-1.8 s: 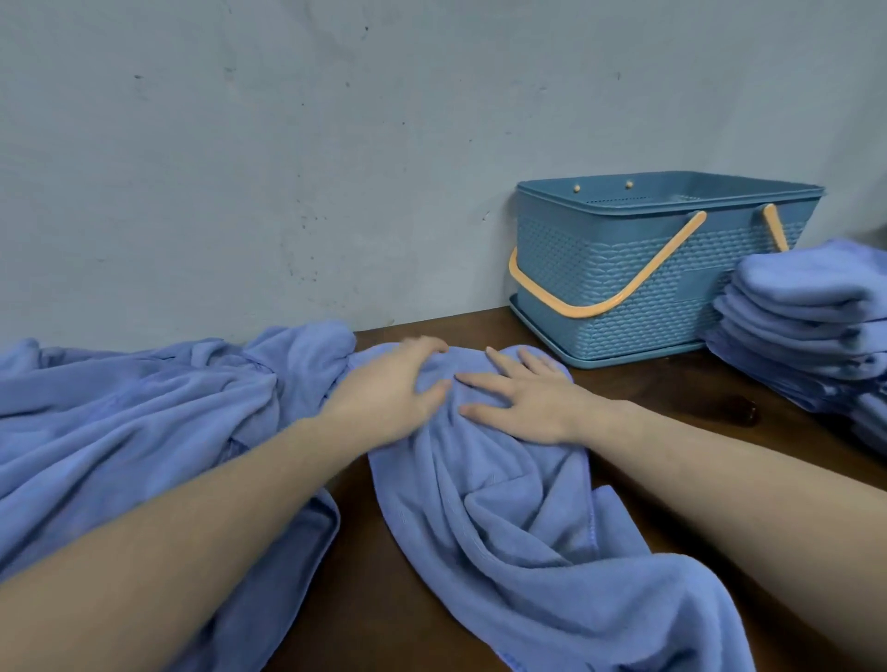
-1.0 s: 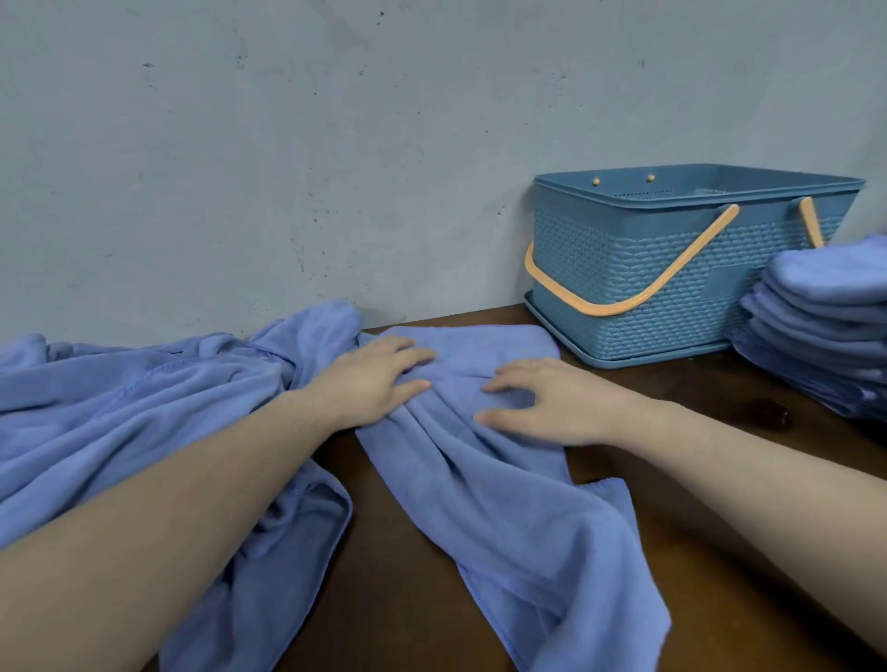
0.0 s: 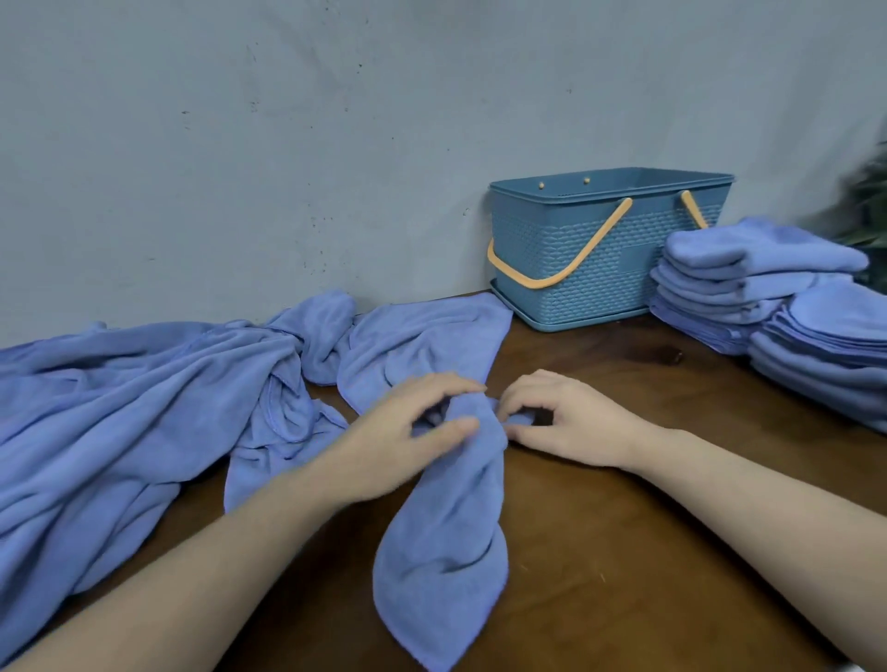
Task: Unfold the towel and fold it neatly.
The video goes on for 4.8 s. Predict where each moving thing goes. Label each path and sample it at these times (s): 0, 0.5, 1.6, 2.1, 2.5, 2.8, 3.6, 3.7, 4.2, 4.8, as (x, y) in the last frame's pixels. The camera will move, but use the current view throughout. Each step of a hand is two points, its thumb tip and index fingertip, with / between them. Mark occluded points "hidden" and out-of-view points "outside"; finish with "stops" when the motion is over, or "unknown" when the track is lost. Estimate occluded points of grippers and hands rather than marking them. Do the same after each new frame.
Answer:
blue towel with printed lettering: (443, 450) (444, 445) (446, 446) (470, 443) (482, 435) (460, 445) (478, 425) (473, 421) (480, 398) (476, 455)
left hand: (473, 428)/(481, 405) (428, 438)/(434, 437) (437, 432)/(435, 433) (498, 476)/(479, 448) (479, 403)/(472, 443) (490, 413)/(475, 433) (432, 460)/(411, 449) (411, 439)/(397, 442) (414, 339)/(420, 344) (402, 454)/(403, 476)
right hand: (503, 430)/(497, 428) (540, 426)/(546, 435) (492, 494)/(487, 478) (519, 410)/(518, 416) (524, 401)/(523, 387) (488, 503)/(489, 443) (532, 354)/(549, 387) (507, 362)/(545, 386) (511, 368)/(525, 370) (548, 490)/(576, 463)

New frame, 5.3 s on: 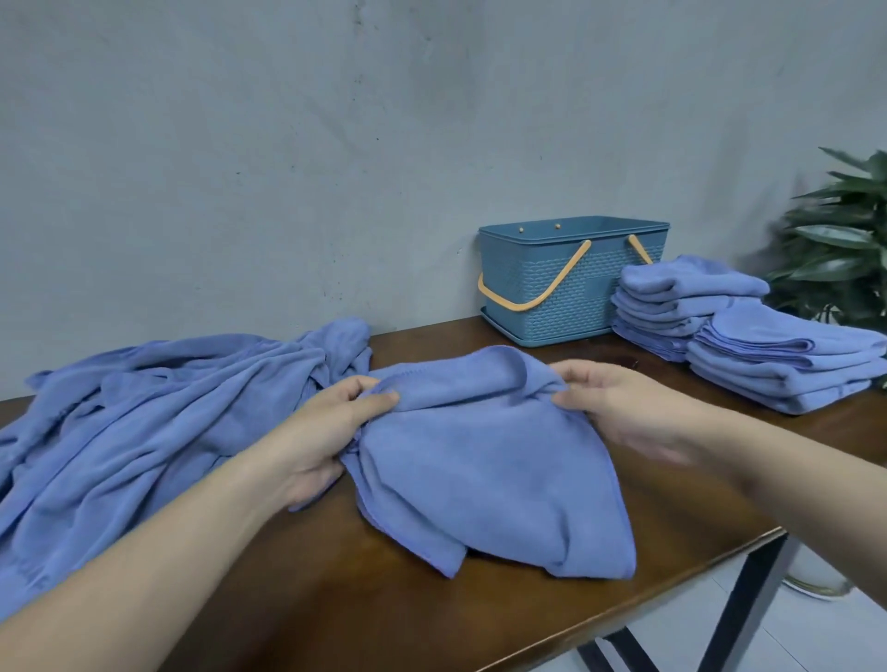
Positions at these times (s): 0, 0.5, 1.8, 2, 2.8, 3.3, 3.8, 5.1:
blue towel with printed lettering: (485, 457) (468, 432) (466, 436) (467, 440) (461, 436) (463, 422) (479, 427) (473, 447)
left hand: (405, 398)/(401, 401) (379, 352)/(377, 339) (377, 337)/(376, 350) (386, 343)/(384, 352) (404, 365)/(404, 366) (420, 442)/(404, 439) (436, 497)/(454, 474) (348, 474)/(365, 479)
right hand: (549, 404)/(529, 393) (508, 353)/(514, 338) (531, 348)/(537, 359) (523, 347)/(533, 361) (529, 359)/(547, 374) (537, 441)/(572, 466) (606, 434)/(623, 440) (602, 481)/(599, 462)

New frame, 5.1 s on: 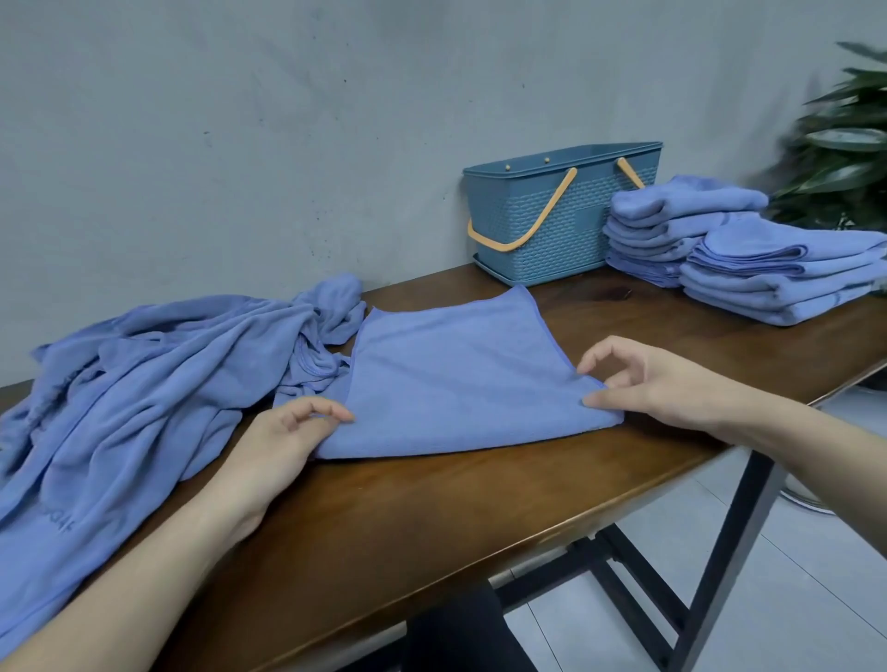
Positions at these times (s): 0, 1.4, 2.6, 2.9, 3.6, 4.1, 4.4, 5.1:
blue towel with printed lettering: (457, 381) (457, 374) (476, 377) (472, 387) (451, 394) (476, 383) (476, 382) (442, 386)
left hand: (340, 416)/(355, 418) (329, 429)/(336, 430) (371, 359)/(374, 311) (374, 375)/(391, 349) (368, 378)/(391, 369) (399, 376)/(408, 381) (408, 380)/(415, 388) (395, 348)/(405, 336)
right hand: (586, 403)/(583, 386) (596, 397)/(594, 403) (571, 301)/(540, 288) (551, 330)/(530, 327) (460, 363)/(451, 352) (560, 345)/(588, 343) (554, 362)/(583, 366) (469, 325)/(472, 284)

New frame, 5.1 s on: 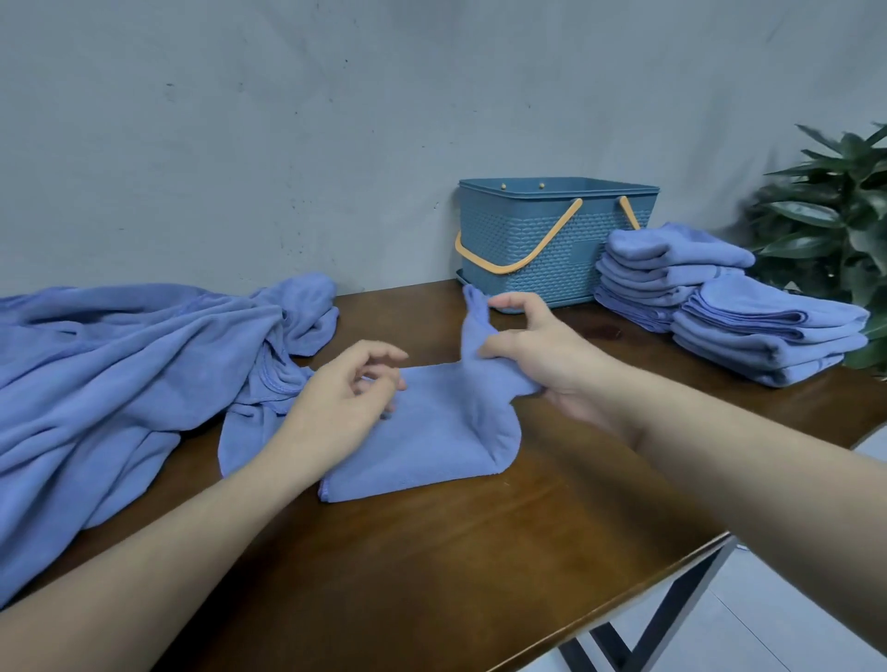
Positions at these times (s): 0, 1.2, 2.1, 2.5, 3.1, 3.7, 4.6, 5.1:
blue towel with printed lettering: (437, 423) (402, 424) (410, 428) (426, 436) (478, 416) (621, 345) (689, 333) (713, 303)
left hand: (386, 373)/(400, 360) (357, 396)/(384, 377) (375, 415)/(357, 342) (397, 413)/(409, 334) (491, 384)/(457, 322) (634, 300)/(643, 276) (719, 288)/(718, 306) (591, 333)/(600, 342)
right hand: (475, 355)/(480, 308) (429, 425)/(434, 414) (430, 408)/(445, 392) (469, 355)/(457, 361) (543, 345)/(528, 300) (743, 285)/(748, 254) (793, 277)/(791, 257) (654, 321)/(643, 311)

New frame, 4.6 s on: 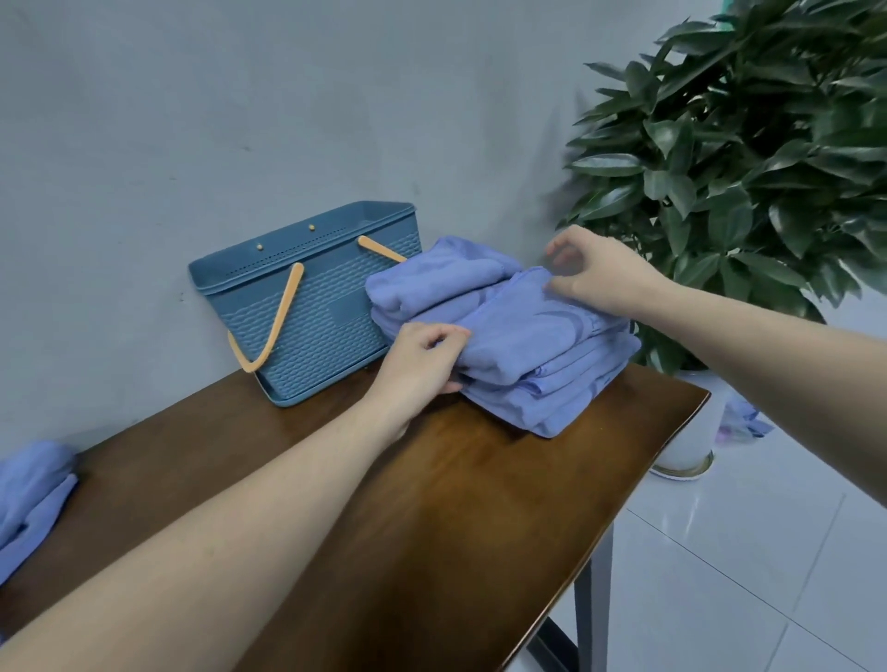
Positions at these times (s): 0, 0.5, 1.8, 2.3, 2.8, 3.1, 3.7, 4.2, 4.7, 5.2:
blue towel with printed lettering: (534, 326) (519, 306) stops
blue towel: outside outside outside (56, 608) (44, 612) (34, 619) (118, 577) (153, 538) (211, 497) (244, 468)
left hand: (458, 335)/(469, 353) (287, 471)/(298, 481) outside outside outside outside outside (66, 576)/(44, 521) (160, 565)/(124, 470) (111, 573)/(87, 495)
right hand: (547, 285)/(543, 260) (349, 437)/(335, 425) outside (131, 555)/(135, 546) (15, 639)/(41, 614) (28, 574)/(69, 583) (41, 579)/(63, 486) (139, 466)/(170, 480) (238, 462)/(173, 436) (245, 447)/(263, 443)

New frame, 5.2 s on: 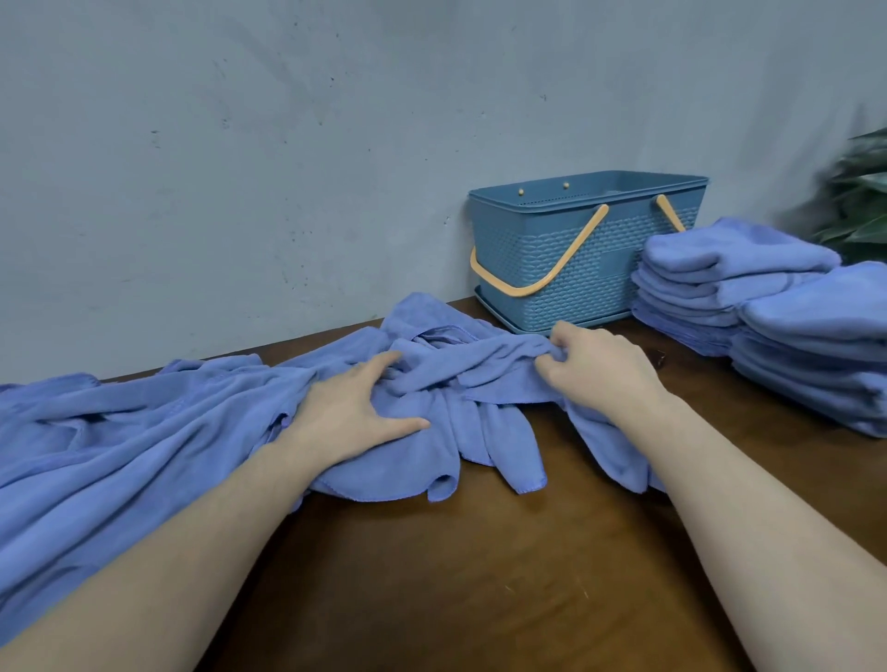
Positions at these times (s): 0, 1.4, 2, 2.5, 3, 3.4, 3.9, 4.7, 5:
blue towel: (534, 371) (553, 437) (517, 440) (530, 446) (512, 417) (488, 426) (523, 433) (484, 401) (479, 404)
left hand: (433, 417)/(409, 352) (353, 378)/(350, 359) (397, 341)/(391, 360) (446, 332)/(465, 377) (408, 330)/(402, 331) (374, 316)/(357, 310) (412, 320)/(406, 305) (413, 362)/(409, 355) (419, 351)/(423, 367)
right hand: (546, 353)/(559, 355) (483, 372)/(479, 367) (453, 335)/(455, 342) (472, 297)/(452, 330) (511, 306)/(485, 303) (509, 315)/(488, 306) (472, 335)/(457, 297) (466, 369)/(462, 344) (478, 367)/(465, 361)

